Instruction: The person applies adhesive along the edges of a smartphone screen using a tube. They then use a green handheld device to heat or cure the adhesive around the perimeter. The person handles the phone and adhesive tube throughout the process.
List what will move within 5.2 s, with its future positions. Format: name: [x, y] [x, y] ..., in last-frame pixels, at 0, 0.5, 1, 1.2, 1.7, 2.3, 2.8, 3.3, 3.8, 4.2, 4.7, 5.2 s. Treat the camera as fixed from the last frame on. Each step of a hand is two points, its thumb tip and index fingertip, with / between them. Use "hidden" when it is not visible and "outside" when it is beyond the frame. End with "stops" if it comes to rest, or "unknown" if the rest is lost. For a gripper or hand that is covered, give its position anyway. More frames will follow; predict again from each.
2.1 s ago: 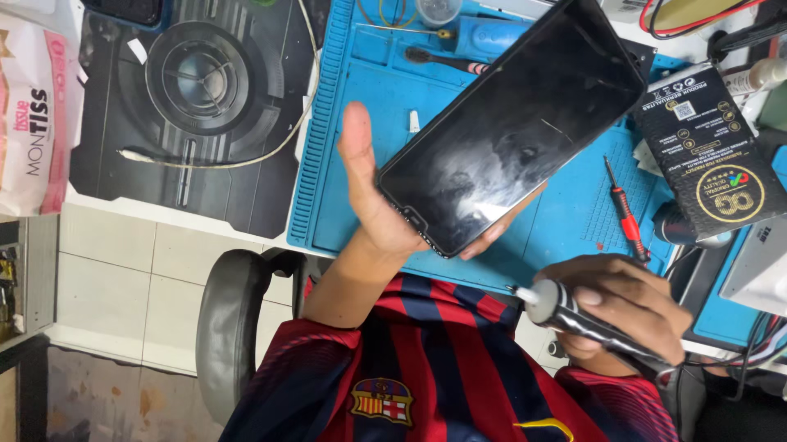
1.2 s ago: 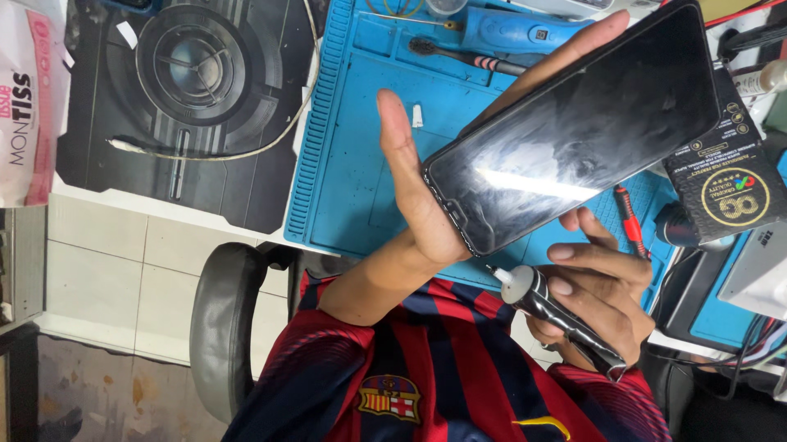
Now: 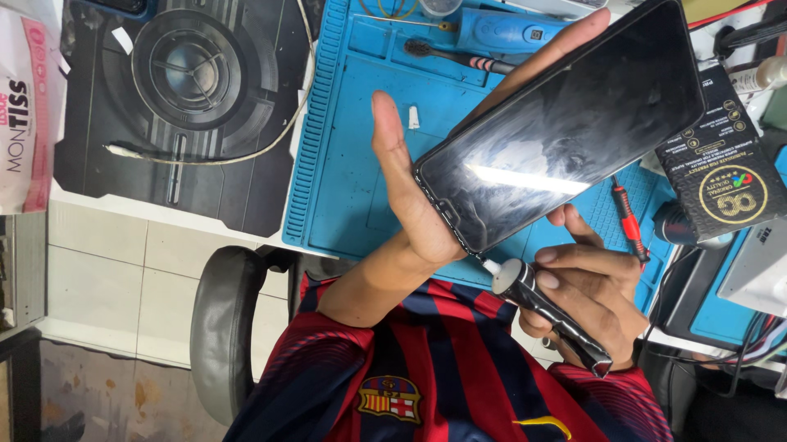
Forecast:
black adhesive tube: [548, 311] [549, 310] [556, 308] [556, 307] [553, 309] [560, 303] [565, 300] [562, 302] [569, 301] [568, 300] [571, 302] [579, 302]
left hand: [343, 99]/[578, 31] [345, 105]/[568, 44] [348, 105]/[565, 44] [349, 109]/[568, 40] [346, 104]/[564, 40] [345, 101]/[567, 37] [344, 102]/[569, 35] [341, 102]/[565, 37] [340, 107]/[565, 40] [338, 106]/[560, 41] [339, 105]/[561, 46] [336, 104]/[559, 48]
right hand: [513, 295]/[542, 275] [509, 292]/[540, 272] [529, 286]/[555, 268] [525, 278]/[550, 266] [516, 294]/[540, 267] [531, 285]/[556, 268] [539, 266]/[561, 259] [537, 273]/[561, 264] [535, 263]/[561, 258] [538, 267]/[563, 256] [540, 270]/[564, 264] [549, 269]/[572, 264]

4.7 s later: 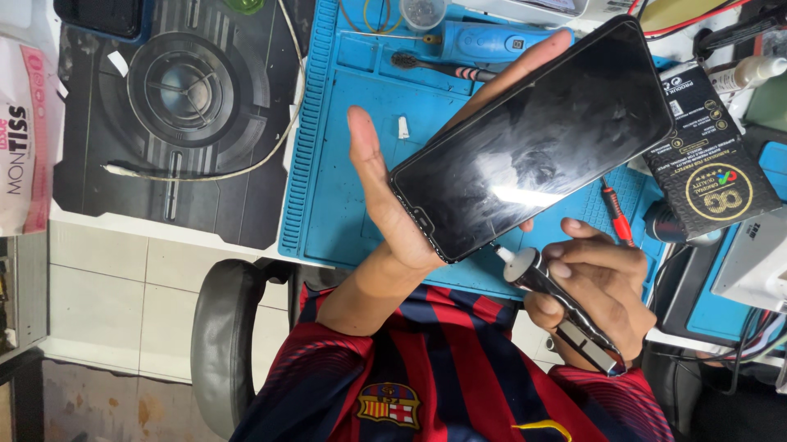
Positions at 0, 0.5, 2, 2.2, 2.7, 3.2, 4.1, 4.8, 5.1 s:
black smartphone: [531, 140] [530, 141] [528, 145] [530, 146] [529, 147] [528, 151] [480, 125] [473, 123] [468, 122]
black adhesive tube: [561, 303] [569, 303] [582, 300] [580, 302] [580, 304] [586, 308] [609, 231] [572, 246] [594, 243]
left hand: [321, 120]/[536, 56] [319, 120]/[533, 57] [330, 121]/[536, 68] [326, 114]/[549, 67] [324, 118]/[547, 64] [324, 113]/[542, 62] [285, 115]/[467, 54] [277, 114]/[465, 41] [273, 110]/[459, 47]
right hand: [530, 272]/[552, 266] [538, 271]/[561, 265] [565, 276]/[586, 261] [552, 275]/[573, 261] [558, 276]/[576, 261] [561, 277]/[579, 257] [732, 222]/[635, 173] [591, 232]/[564, 215] [628, 258]/[597, 181]

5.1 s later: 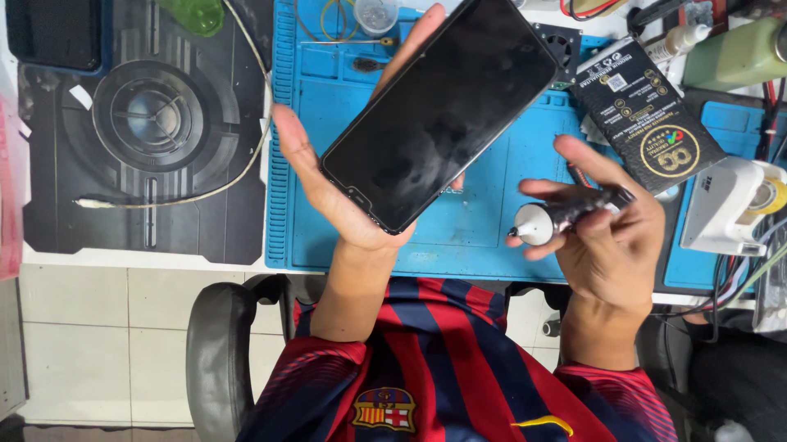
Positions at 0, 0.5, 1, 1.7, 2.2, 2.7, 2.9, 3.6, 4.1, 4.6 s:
black smartphone: [440, 110] [461, 118] [462, 125] stops
black adhesive tube: [571, 211] [573, 246] [548, 247] [537, 245] [537, 242] [539, 241] [578, 231] [541, 241] [537, 240] [541, 234]
left hand: [256, 118]/[423, 43] [269, 117]/[454, 55] [279, 112]/[460, 50] [287, 116]/[465, 57] [286, 120]/[463, 57] [291, 120]/[465, 60] [287, 118]/[460, 56] [288, 131]/[455, 55] [294, 134]/[457, 58] [295, 134]/[457, 67]
right hand: [602, 218]/[565, 155] [564, 249]/[580, 212] [528, 247]/[545, 215] [530, 224]/[546, 218] [543, 233]/[553, 216] [545, 216]/[559, 197] [559, 220]/[586, 191] [524, 210]/[543, 201] [525, 219]/[537, 200] [533, 210]/[539, 198]

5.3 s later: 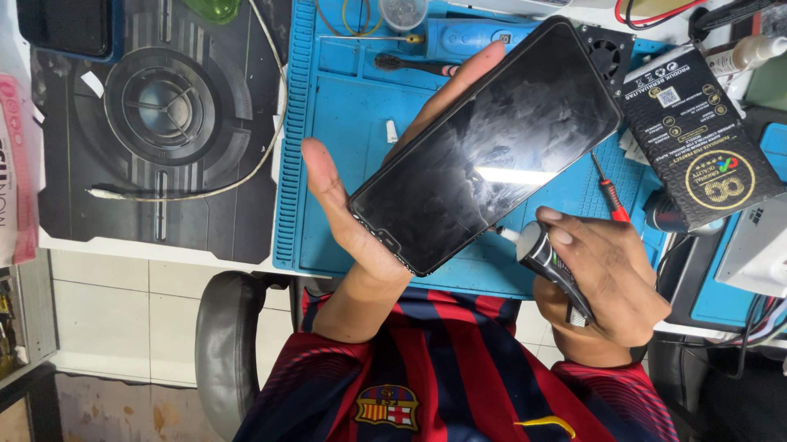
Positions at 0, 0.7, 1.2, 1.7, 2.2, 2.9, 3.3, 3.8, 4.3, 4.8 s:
black smartphone: [484, 145] [484, 147] [485, 148] [486, 149] [488, 149] [488, 152] [491, 153] [512, 194] [533, 286] [525, 281]
black adhesive tube: [552, 268] [556, 267] [562, 265] [561, 267] [561, 268] [568, 265] [577, 264] [739, 198] [723, 211] [694, 234]
left hand: [284, 142]/[479, 59] [284, 141]/[478, 65] [288, 145]/[478, 70] [287, 141]/[479, 68] [289, 143]/[482, 73] [291, 147]/[482, 68] [301, 147]/[478, 87] [420, 164]/[504, 117] [453, 328]/[547, 235] [526, 327]/[541, 247]
right hand: [556, 227]/[557, 226] [559, 227]/[560, 223] [571, 232]/[572, 225] [569, 241]/[564, 226] [571, 229]/[567, 224] [576, 240]/[577, 227] [594, 234]/[592, 228] [744, 222]/outside [614, 224]/[761, 161] [580, 240]/[722, 181]

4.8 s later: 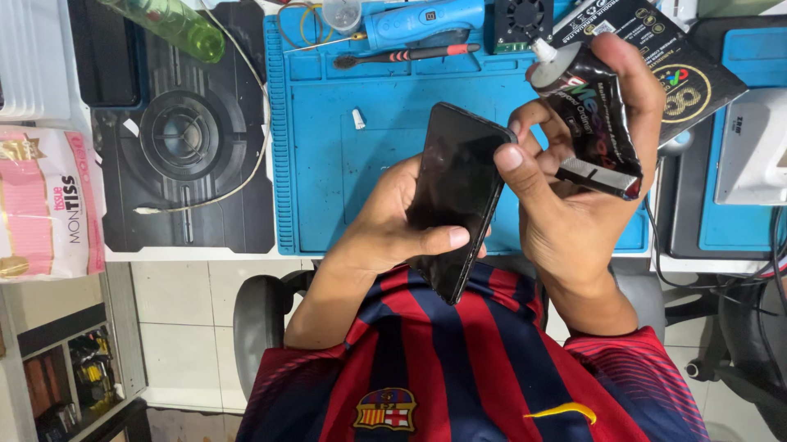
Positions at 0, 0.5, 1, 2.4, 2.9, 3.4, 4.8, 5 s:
black smartphone: [460, 199] [461, 192] [457, 169] [443, 149] [444, 150] [447, 154] stops
black adhesive tube: [590, 117] [580, 121] [641, 167] [543, 214] [547, 217] [551, 214] [560, 225] [568, 223]
left hand: [464, 237]/[480, 174] [470, 229]/[477, 186] [463, 202]/[470, 152] [457, 185]/[443, 114] [459, 187]/[444, 113] [459, 189]/[445, 121] [462, 195]/[451, 127] [462, 195]/[451, 127]
right hand: [494, 148]/[603, 64] [538, 127]/[590, 70] [604, 147]/[636, 117] [517, 210]/[522, 180] [530, 209]/[532, 179] [530, 225]/[521, 182] [558, 232]/[543, 189] [563, 241]/[548, 192]

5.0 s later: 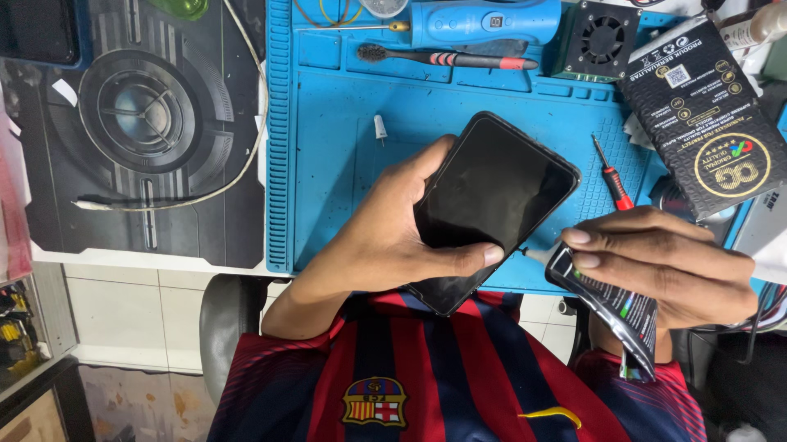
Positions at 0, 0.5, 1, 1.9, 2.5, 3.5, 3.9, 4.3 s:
black adhesive tube: [604, 300] [604, 301] [653, 247] [701, 224] [674, 265] [626, 292] [623, 293] [634, 293]
right hand: [591, 313]/[589, 261] [590, 315]/[590, 254] [697, 207]/[735, 160] [690, 207]/[699, 188] [629, 263]/[640, 225] [579, 289]/[579, 240] [603, 296]/[589, 257] [596, 293]/[591, 254]

